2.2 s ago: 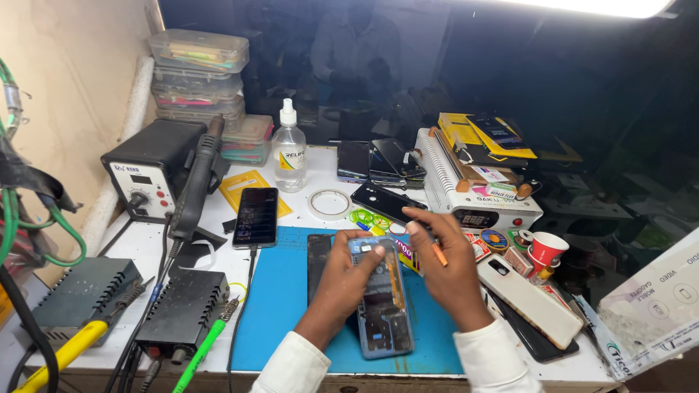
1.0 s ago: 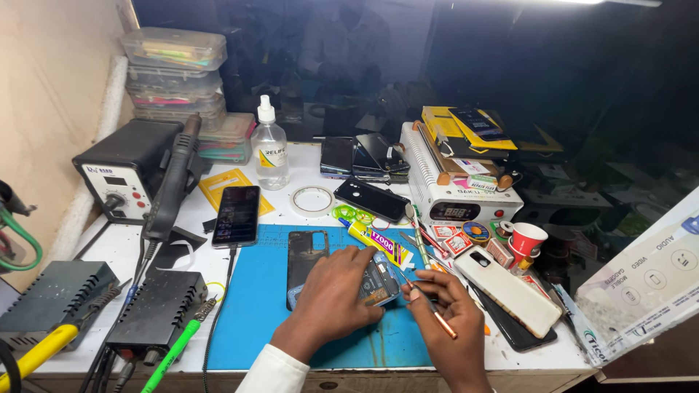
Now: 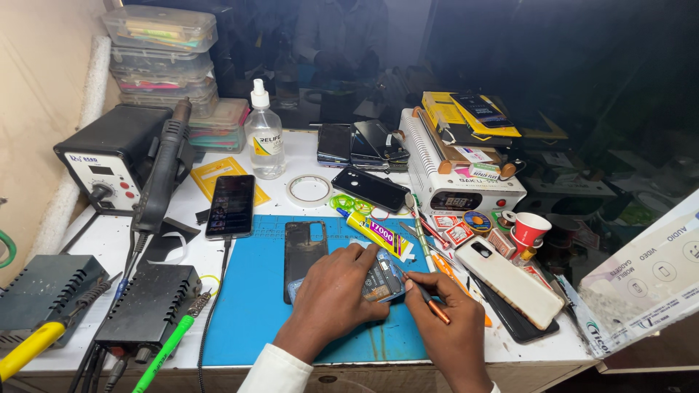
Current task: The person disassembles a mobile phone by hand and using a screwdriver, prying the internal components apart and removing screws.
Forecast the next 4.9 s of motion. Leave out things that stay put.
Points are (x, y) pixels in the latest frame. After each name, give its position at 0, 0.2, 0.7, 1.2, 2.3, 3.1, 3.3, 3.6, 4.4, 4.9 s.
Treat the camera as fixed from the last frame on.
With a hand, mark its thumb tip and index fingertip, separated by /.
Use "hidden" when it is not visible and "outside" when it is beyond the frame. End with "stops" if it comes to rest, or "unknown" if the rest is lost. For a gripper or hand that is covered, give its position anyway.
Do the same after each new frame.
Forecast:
thin copper-handled precision tool: (427, 299) (425, 301) (421, 300) (423, 303) (422, 297) (422, 293) (419, 290) (433, 284) stops
right hand: (409, 286)/(409, 278) (409, 293)/(409, 284) (403, 290)/(406, 280) (408, 295)/(408, 286) (406, 290)/(405, 281) (402, 286)/(401, 275) (402, 282)/(402, 270) (411, 269)/(407, 260) (405, 274)/(405, 265) (416, 277)/(421, 271)

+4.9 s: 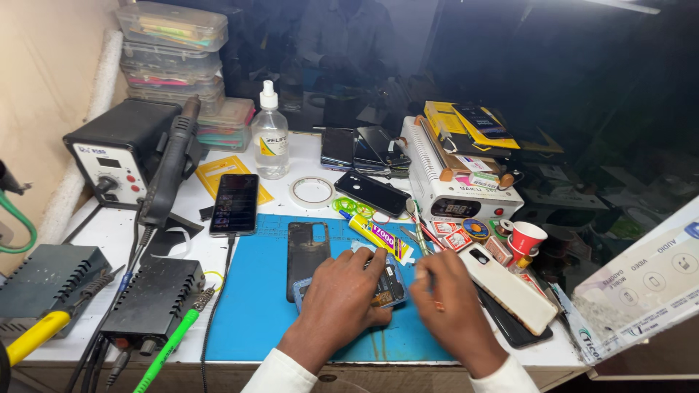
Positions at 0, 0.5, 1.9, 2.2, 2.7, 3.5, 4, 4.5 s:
thin copper-handled precision tool: (433, 290) (426, 296) (422, 295) (423, 298) (421, 296) (423, 295) (422, 292) (418, 291)
right hand: (418, 279)/(422, 274) (411, 284)/(414, 275) (408, 286)/(408, 280) (408, 288)/(410, 284) (406, 286)/(408, 282) (408, 286)/(407, 278) (407, 282)/(406, 277) (402, 282)/(403, 278)

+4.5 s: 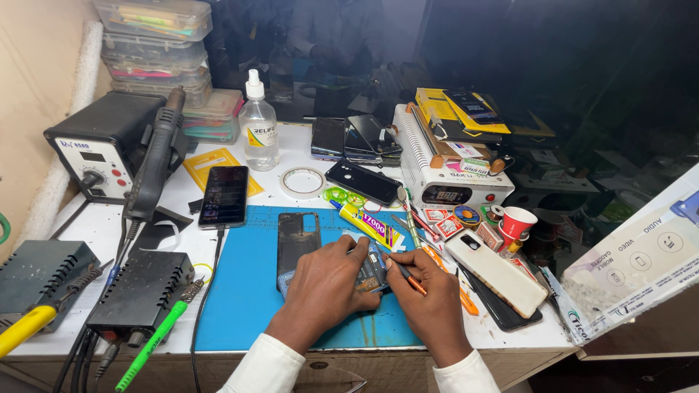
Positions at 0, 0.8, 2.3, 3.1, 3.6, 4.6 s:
blue smartphone with exposed internals: (339, 274) (337, 272) (337, 272) (364, 241) (329, 245) (333, 252)
thin copper-handled precision tool: (405, 274) (408, 256) hidden (448, 275) (415, 306) (401, 306)
left hand: (373, 304)/(363, 242) (374, 300)/(365, 239) (375, 301)/(364, 239) (360, 276)/(264, 217) (343, 246)/(333, 229) (344, 254)/(294, 201)
right hand: (389, 266)/(391, 263) (382, 255)/(387, 239) (379, 252)/(384, 241) (421, 253)/(401, 254) (399, 292)/(397, 278) (386, 300)/(387, 294)

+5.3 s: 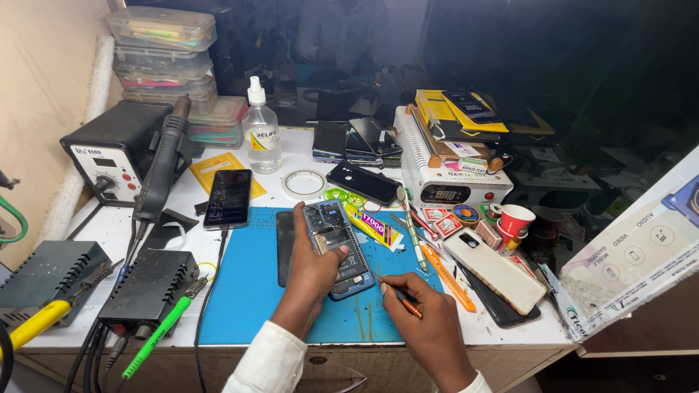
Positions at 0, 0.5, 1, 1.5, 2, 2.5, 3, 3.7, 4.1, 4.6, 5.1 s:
blue smartphone with exposed internals: (337, 249) (350, 243) stops
thin copper-handled precision tool: (400, 296) (409, 312) (405, 310) (407, 310) (408, 311) (409, 309) (409, 309) (409, 310) (408, 307) (407, 302) (408, 299)
left hand: (346, 247)/(301, 204) (355, 246)/(322, 193) stops
right hand: (386, 292)/(387, 284) (395, 301)/(396, 295) (390, 300)/(394, 291) (391, 302)/(395, 294) (392, 302)/(395, 295) (392, 301)/(396, 295) (393, 301)/(397, 293) (392, 300)/(395, 294) (393, 298)/(395, 293) (391, 295)/(395, 287) (390, 287)/(392, 278)

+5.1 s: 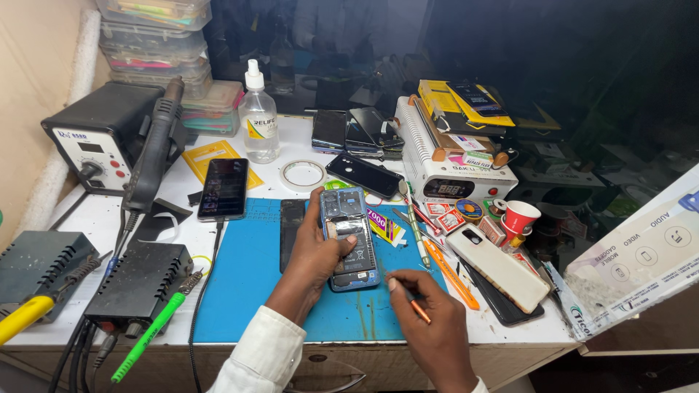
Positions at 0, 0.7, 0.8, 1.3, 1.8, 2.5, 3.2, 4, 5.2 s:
thin copper-handled precision tool: (411, 299) (401, 269) (399, 267) (436, 253) (404, 294) (402, 292) (404, 290) (402, 285) (404, 248)
left hand: (355, 240)/(321, 187) (350, 232)/(308, 181) (351, 232)/(309, 177) (352, 232)/(309, 177) (351, 236)/(314, 181) (352, 237)/(320, 181) (353, 235)/(320, 180) (350, 236)/(315, 183) (361, 233)/(323, 169)
right hand: (393, 286)/(394, 277) (379, 256)/(385, 255) (381, 256)/(386, 255) (411, 227)/(410, 257) (388, 283)/(392, 276) (386, 282)/(390, 277) (389, 277)/(393, 277) (386, 268)/(388, 268) (374, 241)/(383, 229)

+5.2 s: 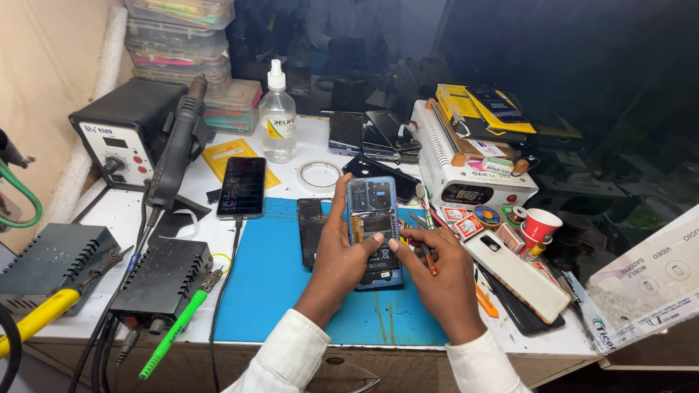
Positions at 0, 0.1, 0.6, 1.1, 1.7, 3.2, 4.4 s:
thin copper-handled precision tool: (426, 254) (425, 249) (428, 269) (439, 263) (413, 260) (424, 269) (417, 272)
left hand: (383, 238)/(346, 171) (383, 239)/(348, 172) (380, 237)/(342, 173) (380, 236)/(341, 172) (379, 237)/(345, 171) (372, 233)/(327, 175) (375, 234)/(337, 169)
right hand: (396, 247)/(404, 234) (397, 238)/(404, 234) (409, 250)/(409, 253) (412, 256)/(415, 239) (399, 246)/(406, 242) (401, 252)/(399, 253) (401, 265)/(408, 258)

